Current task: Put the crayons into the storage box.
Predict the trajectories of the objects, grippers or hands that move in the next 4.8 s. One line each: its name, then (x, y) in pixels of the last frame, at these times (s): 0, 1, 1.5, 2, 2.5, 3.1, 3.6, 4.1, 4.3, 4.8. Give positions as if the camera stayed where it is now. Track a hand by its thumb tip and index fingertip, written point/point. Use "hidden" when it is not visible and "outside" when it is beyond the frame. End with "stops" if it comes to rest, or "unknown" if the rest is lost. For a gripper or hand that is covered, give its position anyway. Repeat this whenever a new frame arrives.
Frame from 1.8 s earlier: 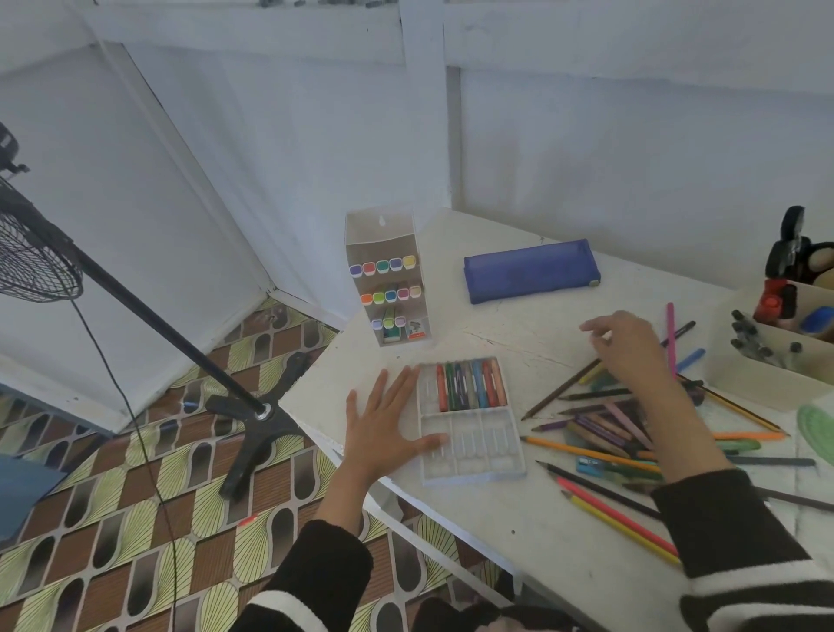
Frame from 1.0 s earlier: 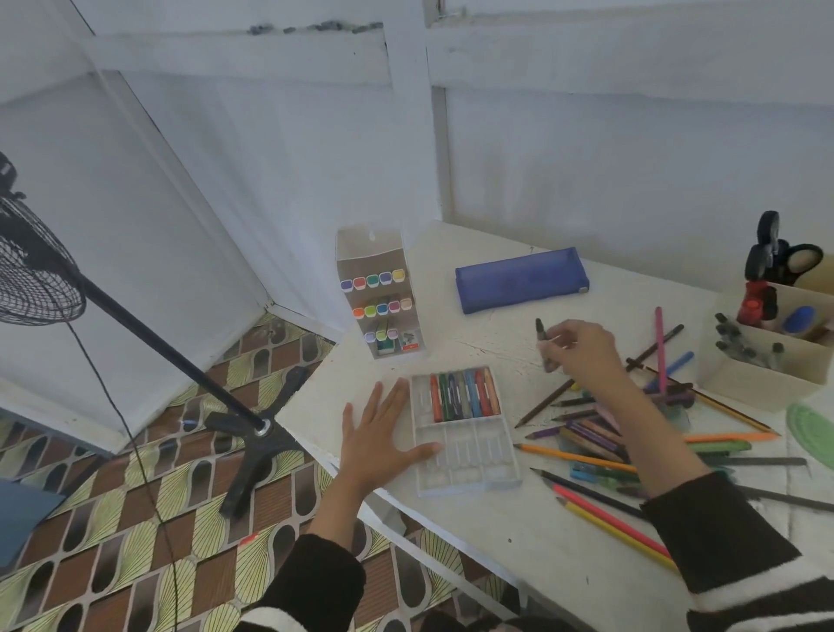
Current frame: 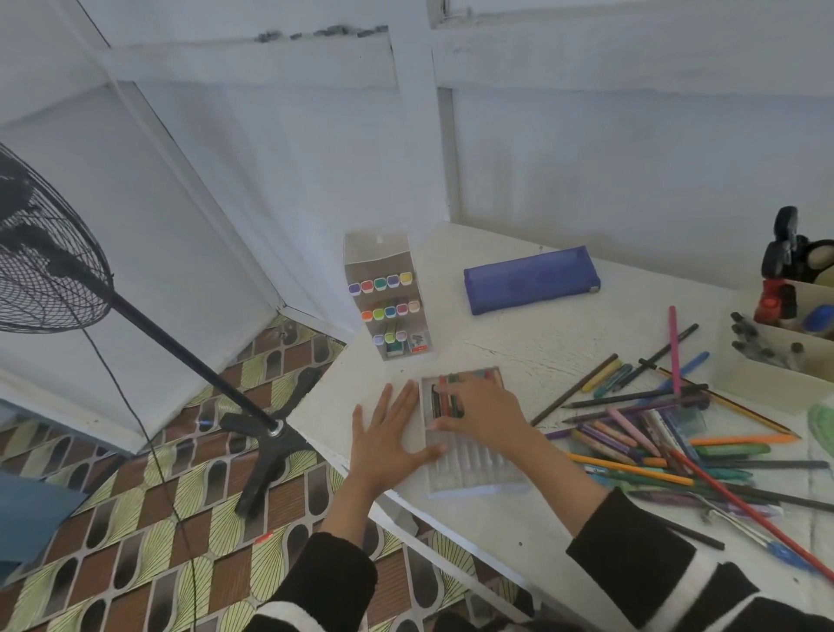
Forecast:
yellow crayon: (601, 377) (601, 377) (601, 377) (601, 377) (592, 380) (439, 405) (426, 404) stops
dark green crayon: (612, 381) (612, 381) (612, 381) (612, 381) (612, 381) (612, 381) (612, 381) (612, 381) (612, 381) (591, 383)
right hand: (426, 421)/(433, 380) (426, 411)/(430, 374) (494, 377)/(486, 366) (598, 377)/(592, 374) (596, 376)/(595, 376) (432, 383)/(439, 377) (422, 407)/(419, 380) (422, 411)/(423, 382) (420, 412)/(423, 385) (537, 362)/(532, 354)

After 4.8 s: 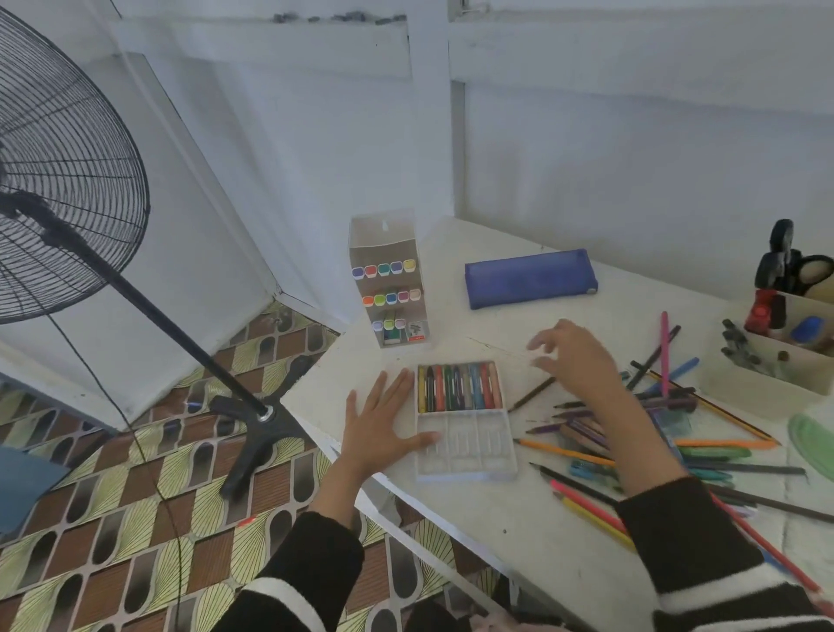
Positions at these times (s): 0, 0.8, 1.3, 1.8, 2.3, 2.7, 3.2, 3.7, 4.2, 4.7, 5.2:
dark green crayon: (583, 381) (546, 382) (423, 447) (424, 450) (421, 440) stops
ochre crayon: hidden hidden hidden hidden hidden hidden (584, 420) (508, 431) (433, 439) stops
left hand: (439, 432)/(410, 367) (432, 467)/(414, 371) (419, 482)/(416, 376) (427, 481)/(419, 378) (419, 472)/(421, 374) stops
right hand: (532, 357)/(528, 349) (537, 378)/(543, 373) (413, 429)/(429, 423) (418, 447)/(418, 421) (484, 434)/(484, 417) (570, 434)/(564, 412) (583, 409)/(585, 401) (531, 425)/(527, 418) (435, 452)/(431, 435) (431, 456)/(428, 429) (466, 438)/(455, 406)

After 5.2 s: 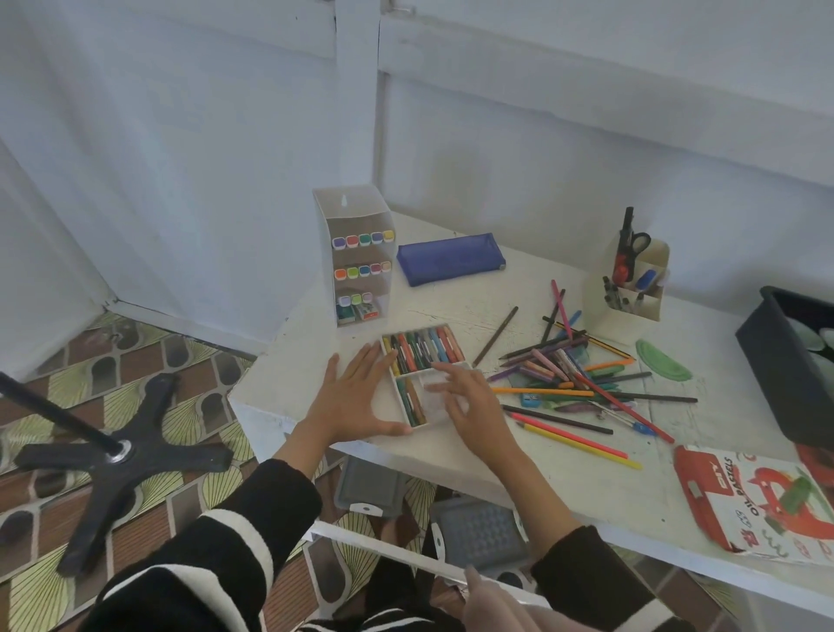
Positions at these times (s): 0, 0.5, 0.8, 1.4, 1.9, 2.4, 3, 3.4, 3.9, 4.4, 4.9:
purple crayon: hidden hidden (529, 367) (455, 377) (423, 393) stops
pink crayon: (549, 364) (549, 364) (549, 364) (549, 364) (549, 364) (549, 364) (542, 354) (538, 349) (436, 388) (430, 392) (430, 391)
right hand: (446, 393)/(432, 367) (525, 377)/(521, 362) (520, 360)/(520, 351) (469, 382)/(469, 369) (443, 415)/(421, 406) (443, 408)/(422, 384) (550, 355)/(548, 351) (536, 342)/(535, 337) (445, 401)/(443, 391) (439, 409)/(436, 400) (436, 406)/(432, 400)

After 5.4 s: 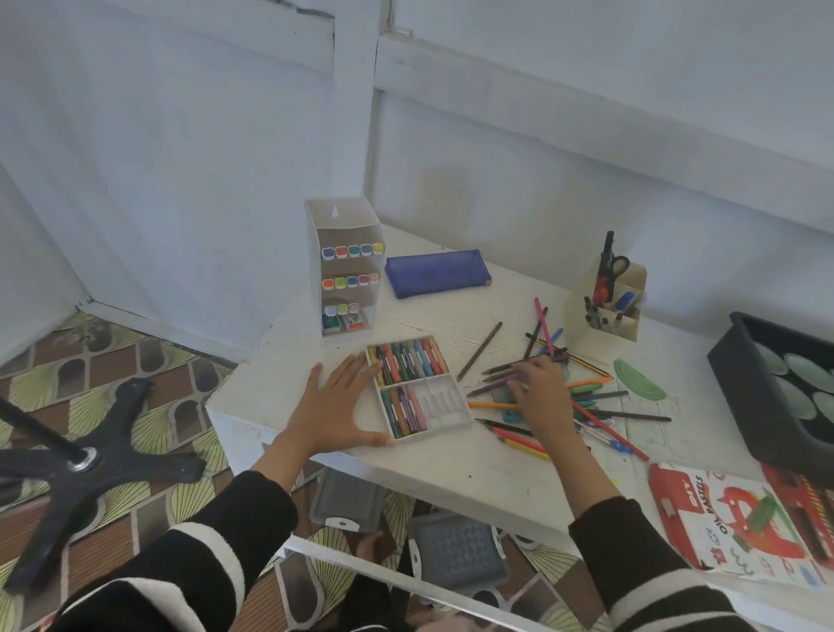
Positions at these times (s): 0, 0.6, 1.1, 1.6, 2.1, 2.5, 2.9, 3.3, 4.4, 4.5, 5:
orange crayon: (519, 381) (422, 406) stops
right hand: (513, 380)/(513, 370) (436, 419)/(424, 411) (437, 416)/(430, 386) (544, 391)/(540, 390) (543, 398)/(541, 393) (469, 383)/(472, 382) (421, 377)/(422, 376) (415, 394)/(420, 388) (441, 377)/(432, 373) (454, 379)/(445, 370) (461, 382)/(446, 379)

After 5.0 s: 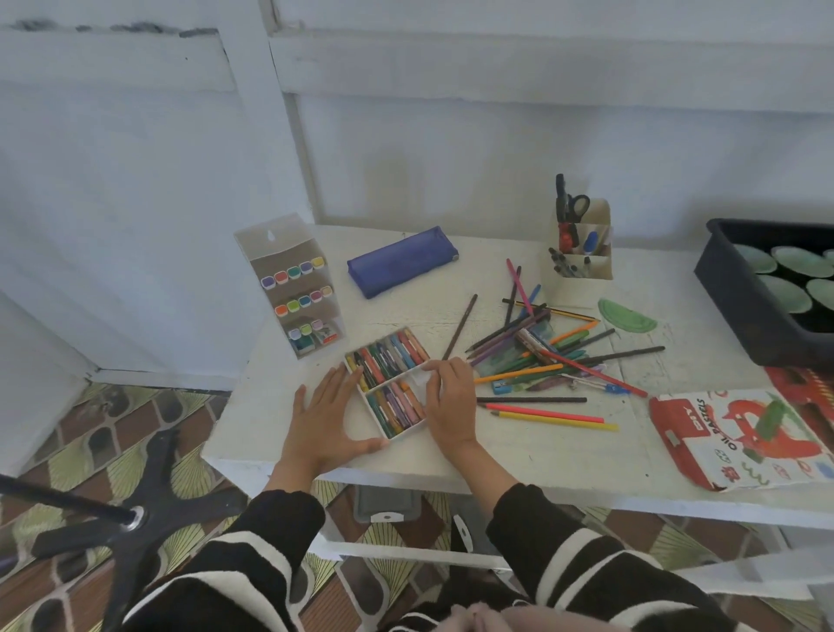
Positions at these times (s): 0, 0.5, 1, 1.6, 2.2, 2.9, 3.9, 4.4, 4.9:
blue crayon: hidden hidden (534, 319) (426, 381) (420, 388) stops
brown crayon: hidden hidden hidden hidden hidden hidden hidden (527, 339) (472, 332)
left hand: (385, 436)/(356, 366) (386, 415)/(354, 363) (374, 391)/(351, 361) (374, 393)/(351, 361) (373, 392)/(349, 361) (379, 394)/(349, 361) (377, 391)/(349, 360) stops
right hand: (440, 369)/(426, 369) (551, 327)/(544, 326) (524, 320)/(534, 331) (439, 397)/(433, 391) (427, 403)/(416, 395) (501, 335)/(495, 325) (510, 345)/(515, 329) (513, 349)/(513, 340) (484, 322)/(483, 309)

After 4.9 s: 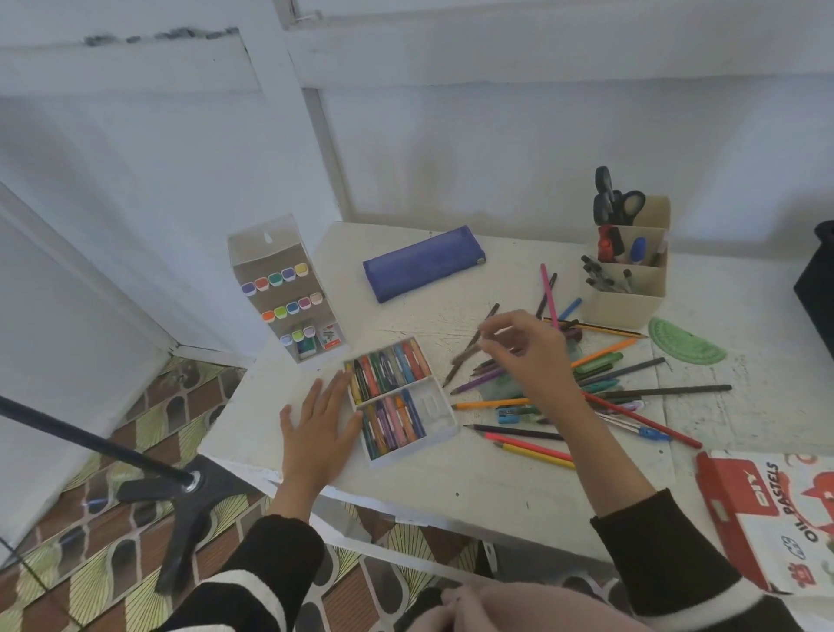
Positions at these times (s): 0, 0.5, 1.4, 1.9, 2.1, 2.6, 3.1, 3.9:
brown crayon: (468, 353) (422, 410) stops
white crayon: (551, 366) (551, 366) (551, 366) (548, 361) (538, 353) (441, 397) (429, 403) (431, 406)
right hand: (482, 342)/(481, 328) (422, 422)/(420, 419) (435, 402)/(406, 381) (552, 365)/(564, 358) (546, 354)/(550, 353) (454, 394)/(434, 391) (431, 405)/(423, 392) (584, 359)/(631, 332)

